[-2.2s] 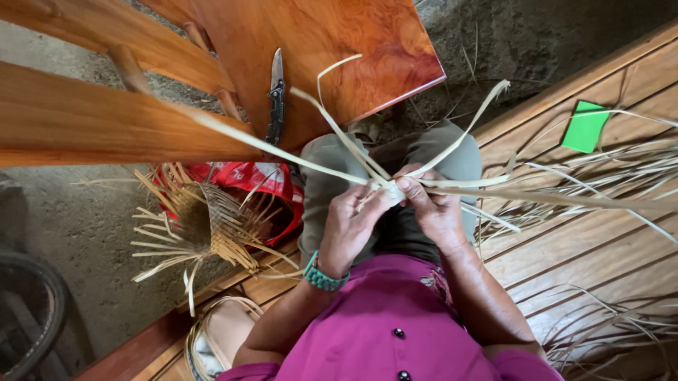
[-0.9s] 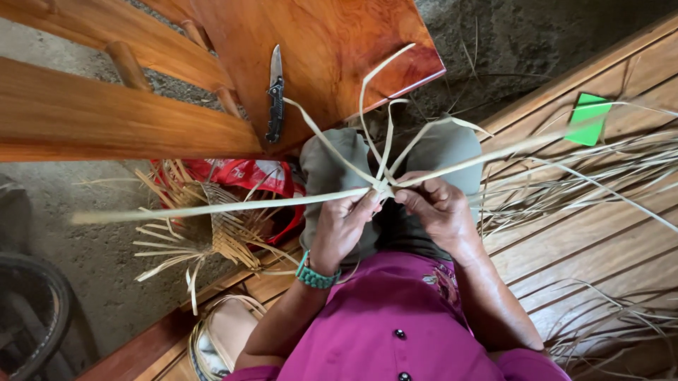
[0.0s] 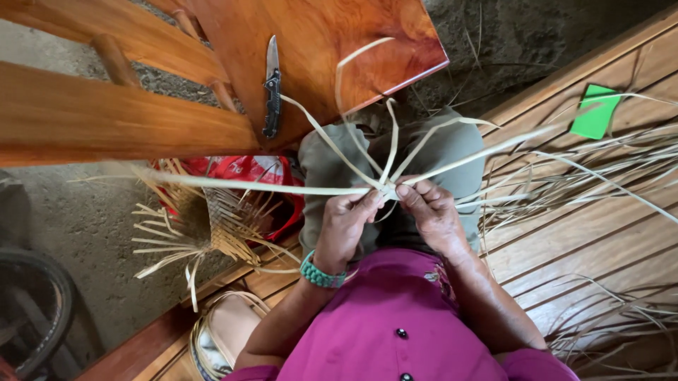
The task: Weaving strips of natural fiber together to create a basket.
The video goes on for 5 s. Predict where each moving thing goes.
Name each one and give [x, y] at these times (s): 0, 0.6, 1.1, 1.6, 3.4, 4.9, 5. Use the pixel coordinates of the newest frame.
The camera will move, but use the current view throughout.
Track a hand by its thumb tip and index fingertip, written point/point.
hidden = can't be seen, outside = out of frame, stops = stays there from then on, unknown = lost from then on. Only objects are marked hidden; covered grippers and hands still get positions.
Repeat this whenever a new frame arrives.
bunch of pale fiber strips with woven center: [386, 189] [384, 192] [385, 184] [384, 104] [347, 163] [362, 208] [359, 209]
left hand: [380, 191]/[387, 202] [383, 192]/[385, 206] [385, 186]/[383, 188] [392, 112]/[396, 119] [345, 163]/[346, 158] [357, 208]/[358, 203] [358, 212]/[357, 206]
right hand: [399, 190]/[391, 195] [392, 191]/[387, 197] [395, 184]/[393, 190] [386, 113]/[389, 104] [381, 199]/[375, 172] [395, 214]/[387, 199] [385, 227]/[378, 208]

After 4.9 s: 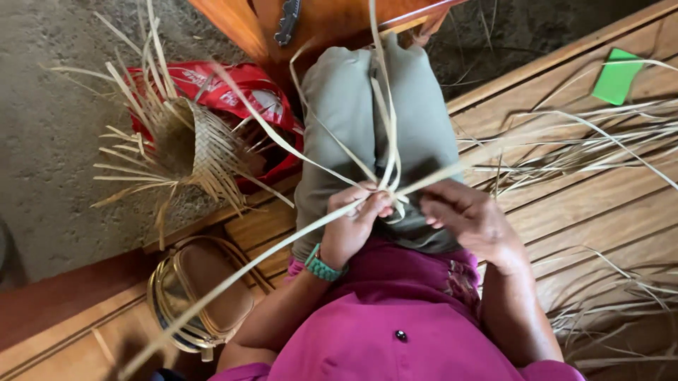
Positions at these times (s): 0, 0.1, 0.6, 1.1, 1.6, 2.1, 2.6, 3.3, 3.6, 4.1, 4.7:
bunch of pale fiber strips with woven center: [390, 194] [387, 195] [383, 201] [406, 104] [425, 87] [424, 107] [425, 105] [426, 102] [429, 104] [422, 106] [416, 107]
left hand: [385, 194]/[386, 188] [385, 197]/[384, 191] [383, 202]/[382, 203] [412, 103]/[409, 104] [432, 91]/[428, 96] [429, 116]/[420, 125] [432, 115]/[423, 123] [433, 116]/[424, 119] [433, 103]/[433, 101] [417, 85]/[421, 84] [414, 82]/[411, 81]
right hand: [429, 207]/[421, 189] [415, 219]/[408, 197] [386, 208]/[384, 203] [410, 119]/[419, 116] [430, 112]/[442, 94] [421, 96]/[432, 82] [412, 88]/[430, 78] [425, 82]/[439, 81] [431, 95]/[436, 86] [450, 92]/[447, 90] [422, 103]/[424, 96]

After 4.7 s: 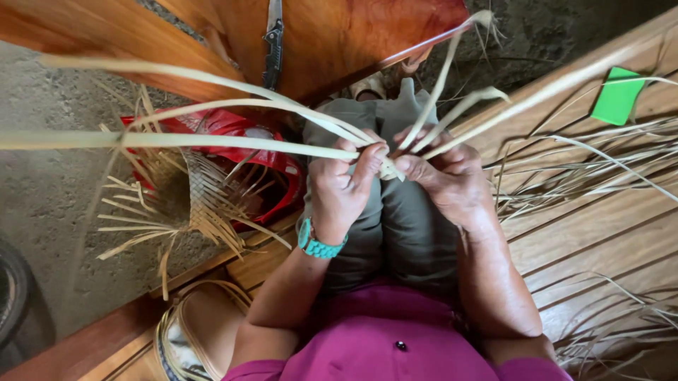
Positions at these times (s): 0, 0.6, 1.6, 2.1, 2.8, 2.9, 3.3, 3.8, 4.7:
bunch of pale fiber strips with woven center: [390, 164] [391, 169] [390, 167] [391, 169] [389, 160] [389, 159] [391, 159] [390, 154] [391, 149]
left hand: [383, 145]/[381, 144] [382, 175]/[383, 162] [375, 170]/[380, 162] [388, 173]/[388, 160] [378, 162]/[378, 164] [381, 160]/[380, 162] [395, 156]/[398, 153] [384, 154]/[385, 151] [389, 147]/[389, 144]
right hand: [398, 158]/[399, 151] [399, 163]/[397, 155] [400, 162]/[397, 151] [397, 165]/[395, 155] [405, 155]/[403, 141] [403, 151]/[401, 143] [398, 145]/[410, 133] [397, 154]/[398, 139] [399, 156]/[392, 138]

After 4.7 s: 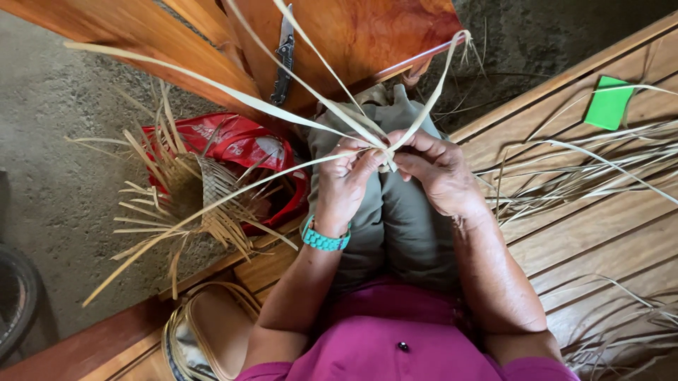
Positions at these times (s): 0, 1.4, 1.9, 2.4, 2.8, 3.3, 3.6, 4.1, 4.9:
right hand: [396, 162]/[388, 145] [389, 155]/[392, 142] [403, 149]/[407, 143] [407, 159]/[410, 141] [391, 157]/[394, 152] [397, 155]/[394, 152] stops

